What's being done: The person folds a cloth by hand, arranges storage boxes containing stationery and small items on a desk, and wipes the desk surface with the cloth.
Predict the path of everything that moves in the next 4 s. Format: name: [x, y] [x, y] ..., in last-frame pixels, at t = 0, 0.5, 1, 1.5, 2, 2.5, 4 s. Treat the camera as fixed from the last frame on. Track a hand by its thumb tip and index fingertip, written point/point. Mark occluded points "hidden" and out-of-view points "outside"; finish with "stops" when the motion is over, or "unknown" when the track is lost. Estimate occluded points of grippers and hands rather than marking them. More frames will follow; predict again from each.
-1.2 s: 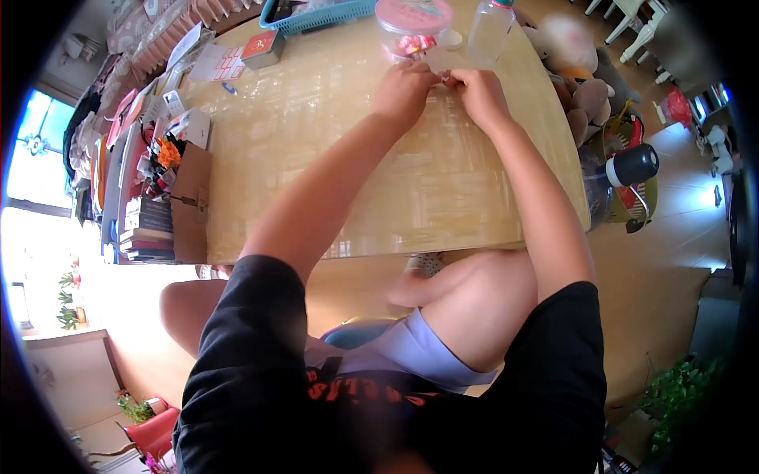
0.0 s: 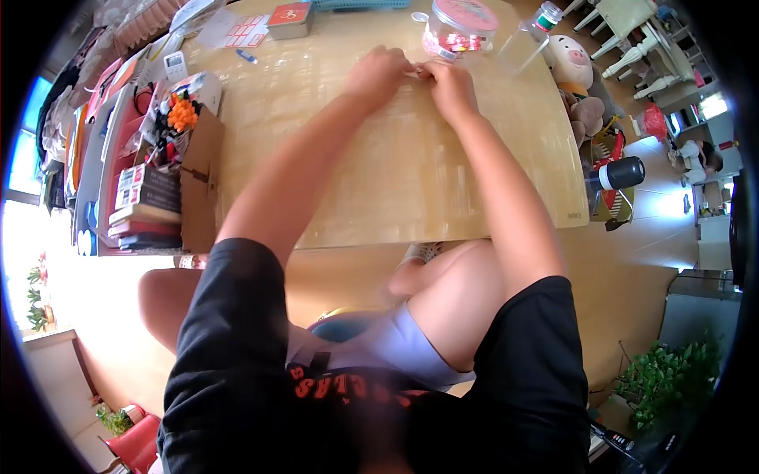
small folded white cloth: [416, 71] [381, 182] [362, 76] [340, 118] [305, 108] [300, 62] [279, 148]
left hand: [396, 73]/[414, 71] [355, 189]/[376, 180] [342, 87]/[360, 80] [319, 129]/[334, 121] [295, 118]/[299, 116] [283, 74]/[290, 72] [278, 170]/[278, 164]
right hand: [430, 76]/[417, 70] [405, 184]/[390, 176] [374, 79]/[368, 79] [353, 122]/[344, 119] [327, 112]/[310, 107] [301, 67]/[302, 67] [295, 152]/[283, 150]

